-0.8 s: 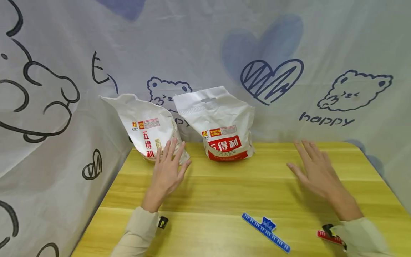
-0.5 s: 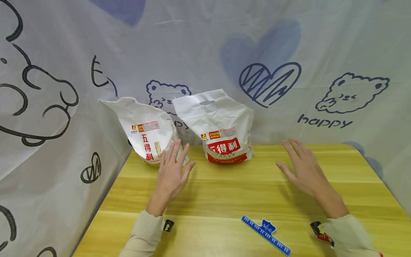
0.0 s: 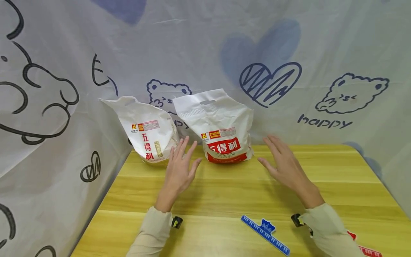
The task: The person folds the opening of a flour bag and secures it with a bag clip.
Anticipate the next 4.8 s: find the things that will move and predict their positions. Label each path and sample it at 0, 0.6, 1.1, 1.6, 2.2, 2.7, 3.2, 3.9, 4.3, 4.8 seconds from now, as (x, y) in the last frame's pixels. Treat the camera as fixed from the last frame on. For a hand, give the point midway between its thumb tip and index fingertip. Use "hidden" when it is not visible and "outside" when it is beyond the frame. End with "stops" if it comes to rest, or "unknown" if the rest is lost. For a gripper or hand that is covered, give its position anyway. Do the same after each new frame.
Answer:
white flour bag with red label: (220, 129) (220, 129) (220, 129) (221, 129) (220, 130) (219, 132) (219, 132) (218, 134) (218, 135) (217, 137)
left hand: (198, 149) (206, 149) (213, 151) (217, 151) (220, 151) (221, 151) (217, 150) (217, 150) (217, 152) (218, 154)
right hand: (258, 147) (245, 148) (236, 150) (233, 150) (234, 150) (233, 150) (233, 149) (234, 150) stops

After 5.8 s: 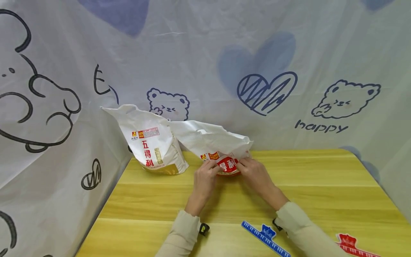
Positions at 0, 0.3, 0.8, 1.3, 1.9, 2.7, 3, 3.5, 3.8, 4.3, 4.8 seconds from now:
white flour bag with red label: (218, 148) (218, 151) (219, 155) (220, 158) (220, 161) (221, 164) (221, 166) stops
left hand: (216, 166) (217, 170) (218, 174) (218, 178) (217, 182) (216, 186) (217, 187) (216, 188) (216, 188) (218, 178) (209, 154)
right hand: (235, 164) (235, 168) (238, 173) (238, 177) (239, 180) (240, 183) (241, 184) (241, 186) (240, 186) (249, 174) (259, 154)

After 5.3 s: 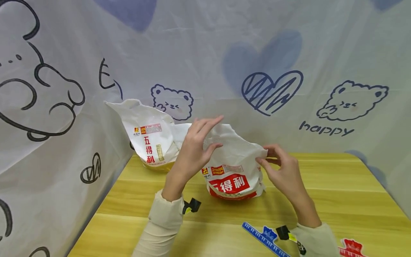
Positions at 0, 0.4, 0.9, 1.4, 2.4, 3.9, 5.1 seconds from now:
white flour bag with red label: (229, 163) (231, 164) (229, 164) (224, 164) (223, 163) (219, 163) (219, 164)
left hand: (220, 132) (214, 137) (216, 146) (215, 140) (213, 144) stops
right hand: (255, 154) (257, 154) (256, 159) (252, 156) (254, 155) (265, 168) (262, 194)

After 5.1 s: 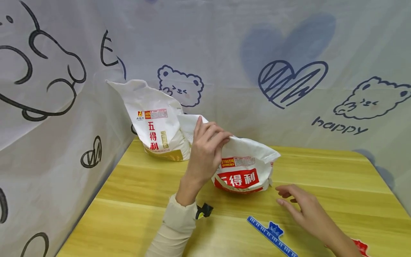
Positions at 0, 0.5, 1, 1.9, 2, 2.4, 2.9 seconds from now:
right hand: (271, 191) (268, 199) (264, 206) (261, 215) (261, 216) (263, 221) (263, 221)

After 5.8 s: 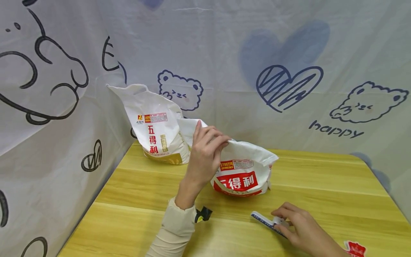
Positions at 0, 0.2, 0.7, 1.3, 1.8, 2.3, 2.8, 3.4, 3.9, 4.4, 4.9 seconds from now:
blue bag clip: (273, 225) (273, 223) (274, 217) (276, 212) (278, 205) (286, 197) (293, 191) (298, 184) (299, 177) (301, 168) (300, 159)
right hand: (266, 216) (267, 214) (270, 211) (273, 206) (276, 200) (283, 193) (291, 188) (295, 181) (298, 176) (302, 166) (302, 158)

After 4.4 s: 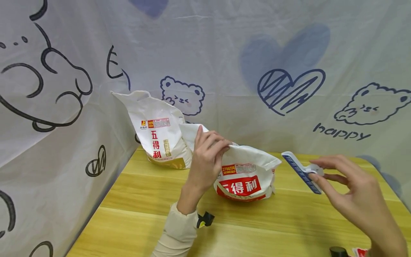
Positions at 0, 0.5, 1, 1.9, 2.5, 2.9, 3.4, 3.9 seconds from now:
blue bag clip: (304, 171) (302, 162) (303, 155) (304, 145) (301, 142) (296, 142) (290, 142) (286, 142)
right hand: (305, 170) (304, 161) (306, 154) (309, 142) (306, 140) (302, 140) (296, 140) (292, 140)

